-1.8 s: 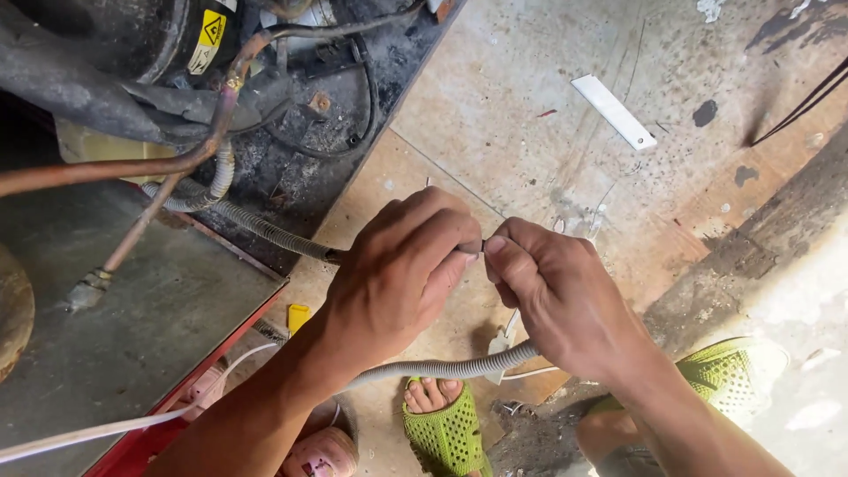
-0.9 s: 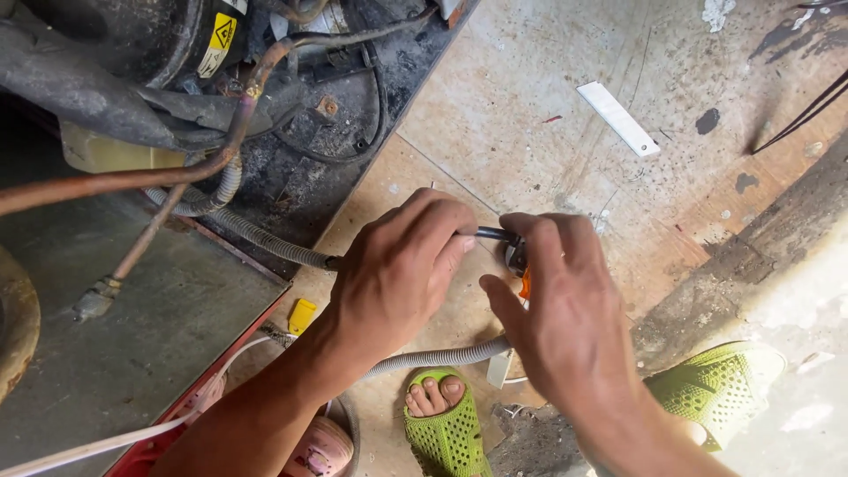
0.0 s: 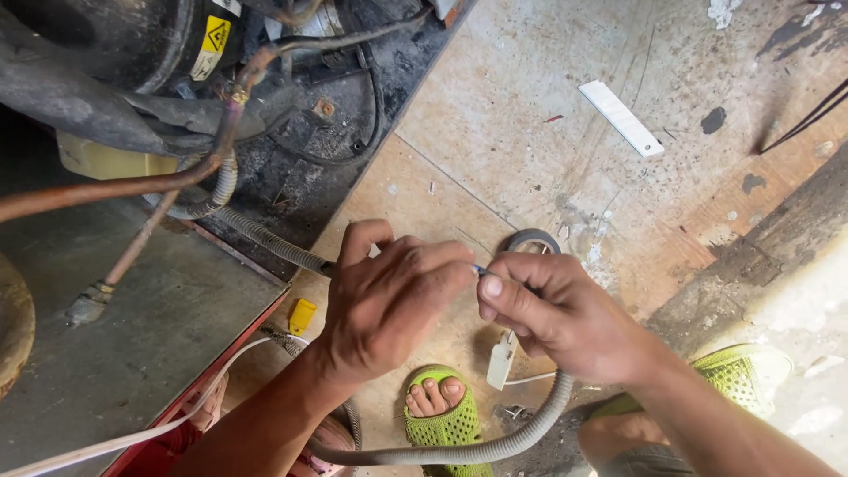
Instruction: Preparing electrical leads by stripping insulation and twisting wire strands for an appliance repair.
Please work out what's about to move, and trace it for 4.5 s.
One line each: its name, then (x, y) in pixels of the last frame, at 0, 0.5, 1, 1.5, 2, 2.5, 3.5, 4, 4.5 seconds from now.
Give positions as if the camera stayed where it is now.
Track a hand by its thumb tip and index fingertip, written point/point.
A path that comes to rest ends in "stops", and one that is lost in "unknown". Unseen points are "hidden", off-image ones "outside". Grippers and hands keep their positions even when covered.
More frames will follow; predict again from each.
power cord with grey corrugated sleeve: (477, 270) (467, 247) (459, 244) (474, 250) (476, 229) (476, 219) (490, 225) (490, 219) (489, 228)
snap-off utility knife blade: (621, 118) (621, 118) (621, 118) (621, 118) (619, 120) (522, 238) (485, 235) stops
left hand: (466, 265)/(476, 265) (450, 255)/(444, 249) (446, 250)/(437, 245) (455, 255)/(453, 243) (453, 227)/(455, 219) (451, 221)/(451, 215) (463, 227)/(461, 225) (465, 222)/(460, 219) (453, 240)/(464, 226)
right hand: (486, 288)/(502, 327) (484, 279)/(500, 246) (479, 254)/(474, 233) (634, 146)/(693, 118) (624, 160)/(646, 153) (510, 277)/(503, 288) (483, 266)/(485, 284) (476, 271)/(484, 281) (477, 273)/(486, 285)

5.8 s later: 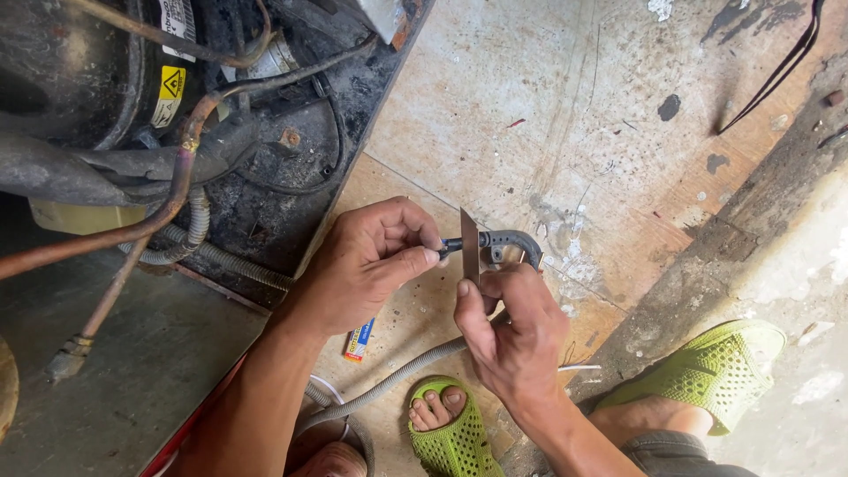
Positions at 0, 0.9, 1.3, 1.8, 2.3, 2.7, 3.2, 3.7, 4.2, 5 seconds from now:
power cord with grey corrugated sleeve: (452, 244) (461, 239) (466, 241) (445, 246) (454, 251) (453, 258) (461, 259) (454, 285) (450, 308) (445, 316)
snap-off utility knife blade: (470, 248) (453, 248) (453, 239) (460, 257) (475, 241) (492, 204) (487, 167) (495, 177) (504, 203) (461, 267)
left hand: (436, 256)/(435, 251) (439, 251)/(437, 242) (436, 263)/(439, 264) (436, 252)/(430, 244) (421, 278)/(445, 255) (431, 271)/(430, 256) (440, 282)/(454, 291) (447, 299)/(444, 276) (453, 323)/(434, 314) (430, 333)/(447, 316)
right hand: (465, 285)/(484, 305) (454, 282)/(470, 302) (450, 276)/(469, 298) (458, 291)/(478, 306) (473, 276)/(483, 287) (494, 253)/(504, 272) (489, 199)/(486, 212) (492, 224)/(490, 225) (496, 252)/(509, 251) (464, 287)/(468, 298)

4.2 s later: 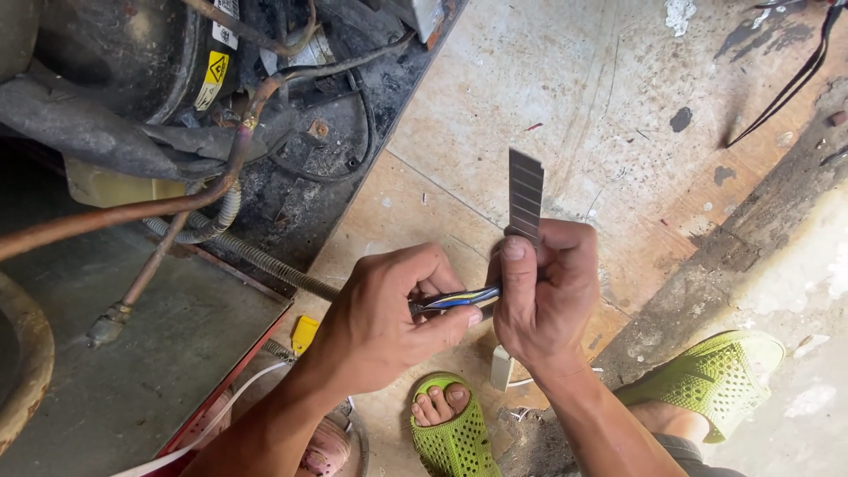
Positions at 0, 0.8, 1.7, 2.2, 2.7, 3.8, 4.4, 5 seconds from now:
power cord with grey corrugated sleeve: (466, 298) (460, 307) (453, 250) (443, 261) (444, 259) (450, 274) (457, 271) (443, 271)
snap-off utility knife blade: (525, 199) (477, 260) (460, 257) (447, 264) (449, 259) (453, 258) (614, 105) (630, 42)
left hand: (468, 314)/(449, 304) (446, 322)/(462, 307) (446, 264)/(430, 243) (434, 271)/(433, 249) (441, 277)/(431, 250) (442, 287)/(442, 265) (437, 271)/(445, 253) (429, 240)/(432, 214)
right hand: (516, 245)/(526, 246) (481, 279)/(481, 292) (483, 296)/(504, 316) (466, 301)/(484, 323) (470, 302)/(485, 322) (467, 291)/(479, 309) (580, 158)/(614, 146) (450, 268)/(442, 274)

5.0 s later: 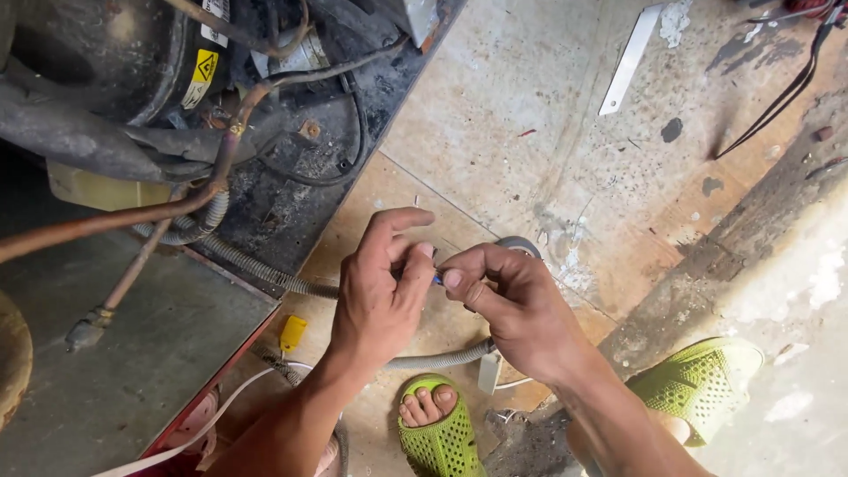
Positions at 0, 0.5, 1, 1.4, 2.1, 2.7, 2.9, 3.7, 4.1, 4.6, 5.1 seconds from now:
power cord with grey corrugated sleeve: (439, 280) (453, 297) (446, 288) (455, 271) (457, 265) (467, 276) (468, 278) (450, 228) (465, 244) (465, 231) (464, 234)
left hand: (425, 248)/(429, 221) (447, 279)/(459, 251) (445, 250)/(433, 230) (456, 229)/(445, 219) (442, 273)/(472, 255) (452, 267)/(448, 264) (444, 271)/(442, 271) (430, 227)/(420, 251) (447, 250)/(442, 259) (442, 243)/(438, 250) (416, 273)/(432, 239)
right hand: (446, 277)/(437, 283) (456, 284)/(448, 292) (442, 305)/(445, 301) (443, 269)/(462, 275) (465, 278)/(466, 280) (455, 286)/(467, 293) (460, 291)/(471, 291) (468, 289)/(452, 290) (460, 257)/(454, 259) (505, 262)/(560, 249) (511, 244)/(501, 251)

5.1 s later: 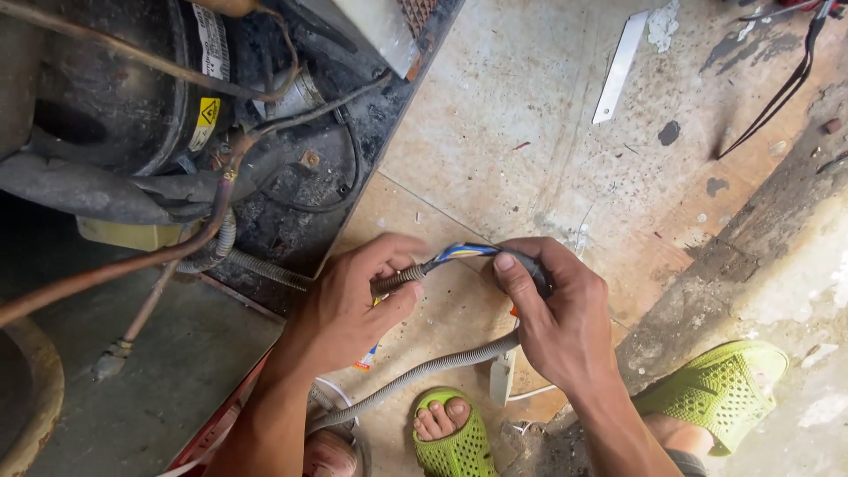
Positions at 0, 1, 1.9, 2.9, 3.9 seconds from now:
power cord with grey corrugated sleeve: (458, 250) (461, 271) (447, 297) (396, 255) (364, 266)
left hand: (414, 292)/(428, 257) (435, 301)/(429, 267) (454, 310)/(449, 305) (414, 265)/(422, 303) (382, 260)/(397, 284)
right hand: (504, 259)/(496, 265) (468, 280)/(463, 263) (473, 288)/(466, 290) (431, 251)/(431, 239) (395, 248)/(398, 231)

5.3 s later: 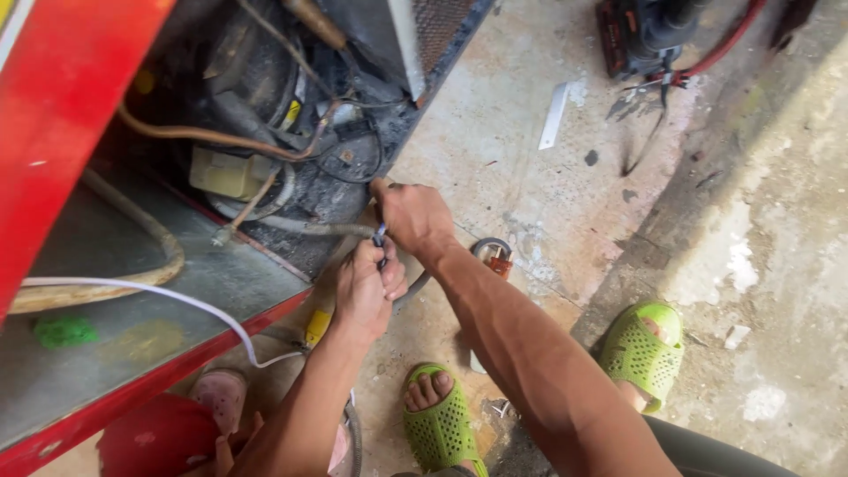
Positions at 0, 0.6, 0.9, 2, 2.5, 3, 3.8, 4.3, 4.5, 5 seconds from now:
power cord with grey corrugated sleeve: (380, 233) (365, 223) (420, 232) (430, 234) (435, 261) (438, 265) (432, 256) stops
left hand: (386, 247)/(391, 256) (377, 240)/(377, 246) (420, 283)/(397, 298) (436, 230)/(423, 224) (420, 237)/(407, 224) (428, 265)/(427, 263) (427, 262)/(424, 256) (437, 262)/(434, 260) (430, 262)/(430, 263) (429, 259)/(429, 262)
right hand: (380, 210)/(385, 203) (395, 240)/(392, 229) (447, 236)/(441, 237) (433, 245)/(431, 244) (454, 261)/(446, 269) (455, 266)/(450, 275) (442, 253)/(440, 258) stops

